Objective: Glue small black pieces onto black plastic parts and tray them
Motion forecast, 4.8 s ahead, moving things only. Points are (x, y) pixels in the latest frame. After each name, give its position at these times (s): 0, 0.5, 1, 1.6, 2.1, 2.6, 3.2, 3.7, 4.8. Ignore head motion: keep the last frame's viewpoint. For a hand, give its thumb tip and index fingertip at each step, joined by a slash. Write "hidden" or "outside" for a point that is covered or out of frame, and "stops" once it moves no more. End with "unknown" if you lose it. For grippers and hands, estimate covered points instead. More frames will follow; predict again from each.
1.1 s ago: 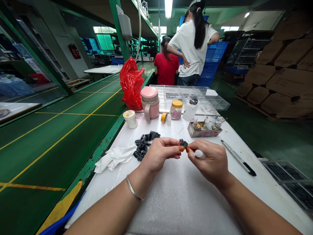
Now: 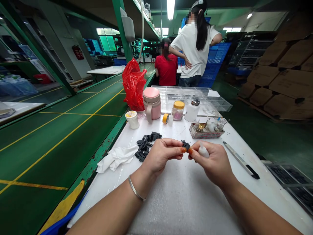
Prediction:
small white glue bottle: (203, 151) (201, 148) (199, 152) (199, 151) stops
left hand: (188, 150)/(184, 147) (190, 150)/(185, 146) (187, 147)/(185, 137) (186, 147)/(187, 142) (185, 147)/(184, 136) (185, 148)/(186, 139) (185, 148)/(186, 142) (183, 147)/(184, 138) (184, 145)/(183, 141)
right hand: (188, 150)/(190, 157) (190, 147)/(193, 153) (191, 147)/(192, 150) (190, 147)/(191, 150) (186, 147)/(186, 151) (186, 148)/(185, 151) (185, 149)/(185, 154) (185, 147)/(183, 152) (183, 148)/(182, 148)

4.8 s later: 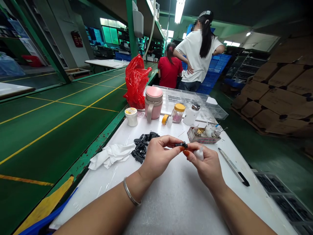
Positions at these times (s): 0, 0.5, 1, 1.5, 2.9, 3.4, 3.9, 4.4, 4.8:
black plastic part: (182, 145) (183, 146) (182, 143) (184, 149) (188, 151) (189, 152) (190, 153) (192, 156) (189, 153)
small white glue bottle: (199, 154) (199, 156) (214, 146) (229, 136) (266, 149) (263, 139) (253, 137) (247, 136) (219, 145)
thin metal pick: (223, 130) (223, 130) (223, 130) hidden (226, 140) (231, 129) (229, 129) (224, 131) hidden
left hand: (186, 148)/(184, 144) (186, 148)/(183, 144) (184, 145)/(181, 143) (186, 150)/(187, 148) (191, 154)/(191, 153) (192, 154)/(191, 158) (192, 155)/(190, 156) (193, 159)/(194, 158) (191, 155)/(191, 156)
right hand: (184, 151)/(182, 150) (184, 153)/(184, 156) (200, 141)/(199, 141) (218, 130)/(222, 126) (246, 136)/(246, 137) (249, 129)/(247, 129) (244, 130)/(242, 128) (237, 130)/(237, 129) (204, 142)/(202, 138)

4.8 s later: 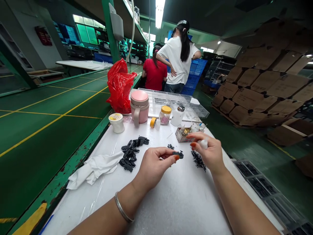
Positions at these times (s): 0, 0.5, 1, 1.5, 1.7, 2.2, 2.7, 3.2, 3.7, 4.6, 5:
black plastic part: (178, 155) (175, 152) stops
small white glue bottle: (203, 144) (193, 154) (193, 155) (189, 152) (188, 153) (188, 153) (185, 157) (188, 155) (187, 153) stops
left hand: (180, 156)/(180, 158) (177, 152)/(177, 157) (178, 153)/(178, 156) (175, 152)/(178, 148) (177, 155)/(177, 150) (175, 151)/(173, 148) (176, 153)/(173, 151) (175, 150)/(171, 151) (174, 150)/(171, 151) (175, 152)/(173, 153) (174, 154)/(171, 154)
right hand: (191, 142)/(189, 139) (178, 154)/(176, 149) (178, 155)/(176, 151) (175, 154)/(176, 154) (176, 154)/(176, 155) (175, 154)/(175, 156) (175, 154)/(178, 157) (175, 154)/(173, 155) (174, 154)/(174, 156) (173, 155)/(175, 159) (173, 157)/(177, 160)

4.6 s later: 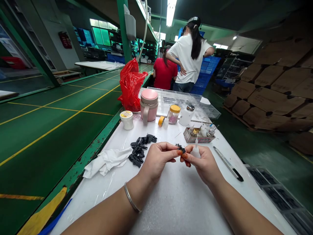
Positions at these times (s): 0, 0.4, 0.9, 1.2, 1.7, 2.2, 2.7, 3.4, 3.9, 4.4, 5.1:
small white glue bottle: (196, 152) (194, 152) (195, 152) (196, 152) (196, 155) (196, 159) (201, 157) (199, 157) stops
left hand: (184, 151)/(181, 152) (183, 152)/(180, 152) (185, 150)/(181, 150) (185, 152)/(182, 151) (185, 151)/(181, 151) (184, 151)/(182, 149) (183, 149)/(182, 147) (182, 149)/(185, 147) (185, 149)/(184, 150) (183, 148)/(183, 150) (186, 153)/(186, 150)
right hand: (182, 154)/(183, 158) (182, 156)/(185, 159) (182, 154)/(183, 156) (182, 153)/(184, 157) (183, 154)/(184, 158) (189, 155)/(187, 157) (186, 152)/(186, 154) (185, 153)/(189, 161) (185, 153)/(185, 158) (183, 154)/(185, 160) (188, 155)/(189, 157)

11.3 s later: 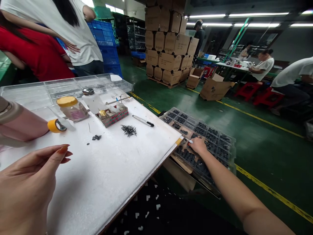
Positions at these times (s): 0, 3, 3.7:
small white glue bottle: (190, 141) hidden (123, 121)

